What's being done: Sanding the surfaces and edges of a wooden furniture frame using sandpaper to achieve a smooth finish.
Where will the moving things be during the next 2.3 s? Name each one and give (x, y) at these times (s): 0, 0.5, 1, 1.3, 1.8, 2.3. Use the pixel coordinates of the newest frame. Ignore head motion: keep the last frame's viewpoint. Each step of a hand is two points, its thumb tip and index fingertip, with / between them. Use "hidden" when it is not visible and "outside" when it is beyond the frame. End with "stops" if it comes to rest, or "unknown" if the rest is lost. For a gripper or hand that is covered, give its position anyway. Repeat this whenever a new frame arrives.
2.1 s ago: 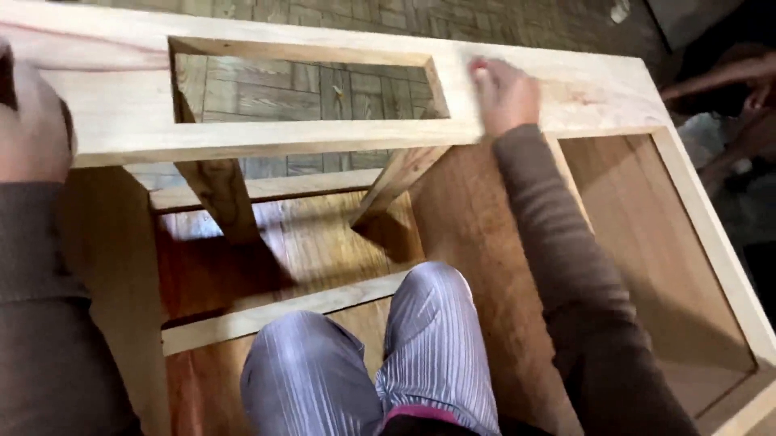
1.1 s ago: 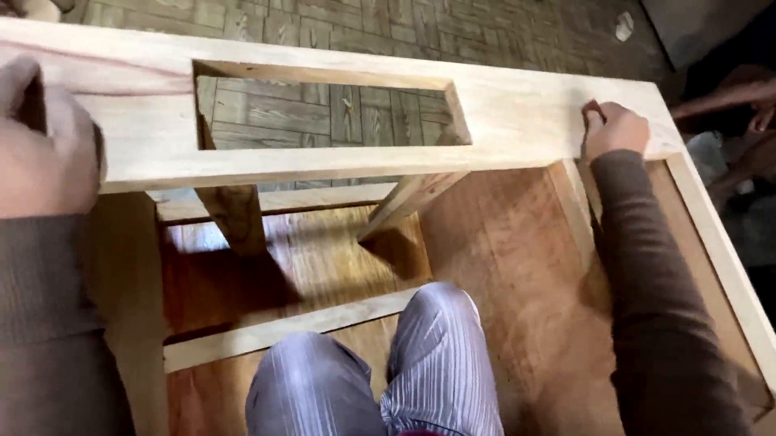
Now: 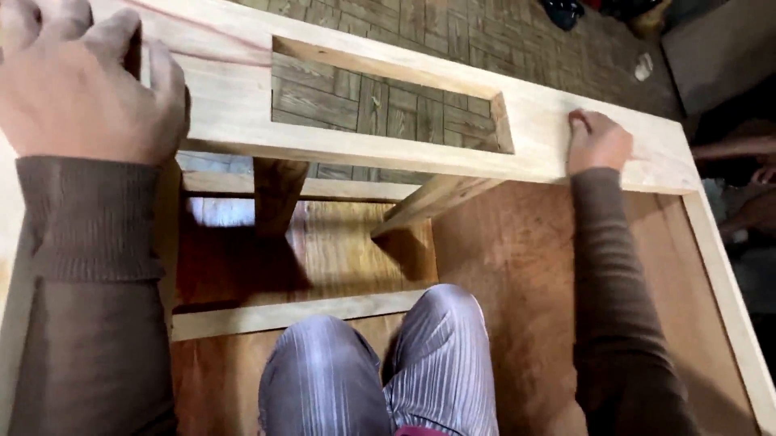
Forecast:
reddish-brown sandpaper piece: (578, 119) (539, 142) (567, 161) (535, 161) (582, 165) (558, 164)
left hand: (146, 43)/(121, 26) (186, 79)/(150, 20) (581, 152)/(577, 128) (517, 170)/(555, 143) (581, 171)/(587, 150) (542, 173)/(573, 154)
right hand: (573, 114)/(570, 110) (544, 145)/(527, 144) (589, 141)/(572, 131) (640, 96)/(635, 96) (625, 117)/(625, 111) (637, 119)/(632, 115)

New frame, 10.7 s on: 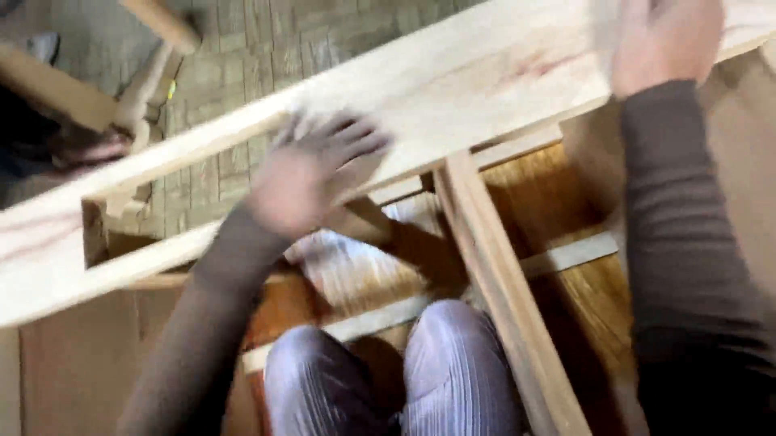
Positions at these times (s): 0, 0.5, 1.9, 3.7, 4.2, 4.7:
reddish-brown sandpaper piece: hidden (591, 76) hidden (500, 248) (514, 230) (496, 174)
left hand: (373, 162)/(395, 138) (575, 94)/(595, 83) (389, 87)/(403, 80) (484, 269)/(514, 257) (503, 261)/(512, 257) (497, 194)/(516, 176)
right hand: outside/(664, 28) outside outside unknown

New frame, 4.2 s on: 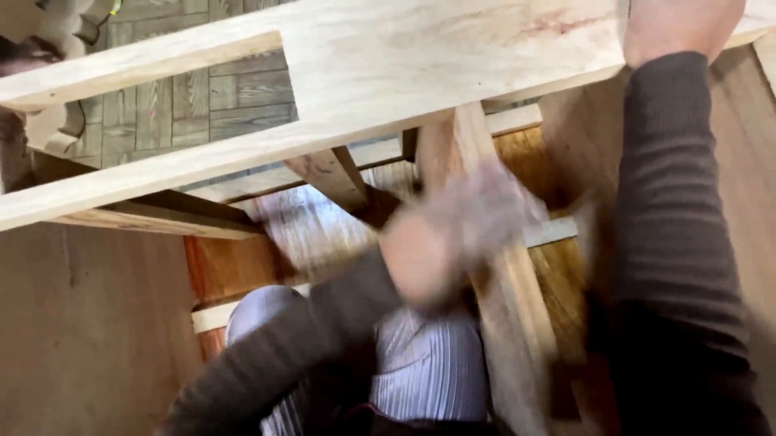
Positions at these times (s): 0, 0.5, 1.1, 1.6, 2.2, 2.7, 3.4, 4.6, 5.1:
reddish-brown sandpaper piece: (519, 203) (512, 142) (513, 171) (536, 277) (550, 302) (563, 387) (531, 360) (539, 259) (546, 367)
left hand: (503, 235)/(515, 231) (511, 163)/(532, 146) (495, 203)/(522, 192) (503, 282)/(534, 283) (526, 322)/(555, 314) (522, 406)/(570, 403) (494, 371)/(536, 368) (513, 296)/(543, 290) (526, 397)/(554, 391)
right hand: (631, 3)/outside outside (616, 339)/(676, 239) (536, 409)/(536, 360) outside outside outside outside outside

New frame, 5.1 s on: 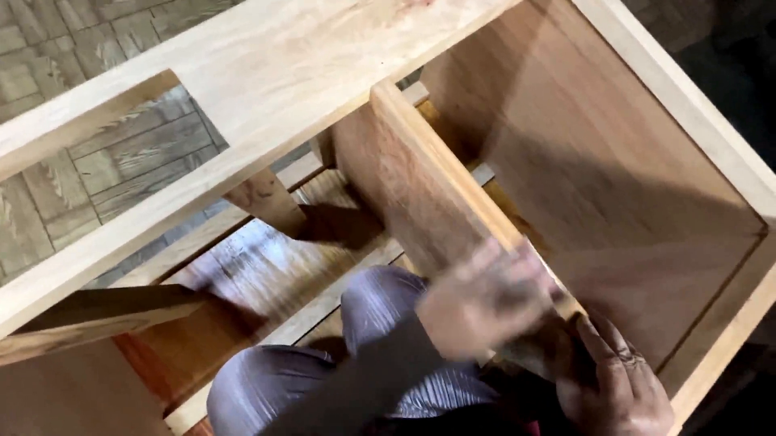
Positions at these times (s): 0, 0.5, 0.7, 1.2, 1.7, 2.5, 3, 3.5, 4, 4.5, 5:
reddish-brown sandpaper piece: (532, 270) (555, 299) (456, 141) (470, 162) (493, 219) (449, 137) (423, 109) (444, 134) (452, 142) (485, 190) (477, 180)
left hand: (528, 301)/(546, 284) (539, 311)/(557, 306) (462, 178)/(469, 158) (478, 200)/(488, 181) (491, 244)/(502, 238) (432, 174)/(460, 145) (421, 145)/(440, 118) (432, 182)/(457, 148) (446, 186)/(464, 159) (462, 233)/(497, 207) (471, 213)/(492, 191)
right hand: (570, 318)/(580, 311) (578, 355)/(586, 317) (578, 325)/(587, 318) (574, 330)/(585, 312) (570, 325)/(577, 309) (568, 321)/(573, 318) (565, 333)/(567, 332) (565, 332)/(560, 333) (557, 377)/(553, 342) (568, 333)/(562, 327) (556, 351)/(583, 321)

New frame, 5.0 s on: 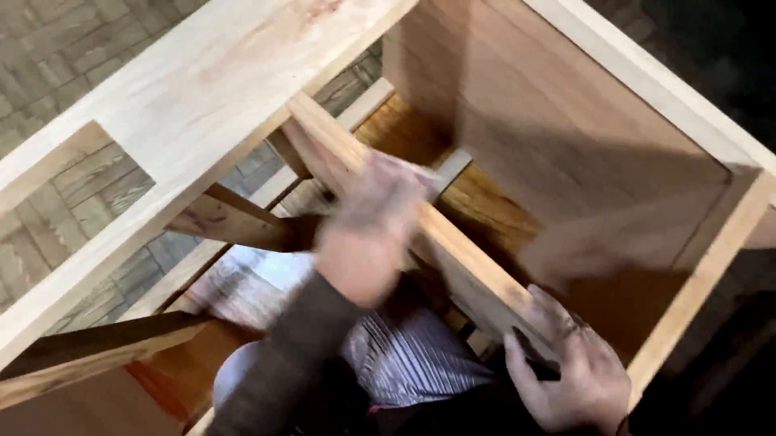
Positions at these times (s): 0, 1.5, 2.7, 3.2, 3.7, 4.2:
reddish-brown sandpaper piece: (404, 177) (545, 290) (332, 127) (442, 200) (558, 309) (320, 125)
left hand: (403, 211)/(420, 186) (531, 333)/(547, 295) (328, 149)/(362, 135) (430, 241)/(461, 223) (558, 344)/(563, 329) (347, 148)/(349, 127)
right hand: (515, 334)/(534, 301) (581, 378)/(589, 349) (602, 393)/(596, 355) (605, 393)/(603, 358) (619, 360)/(605, 359) (611, 360)/(603, 353)

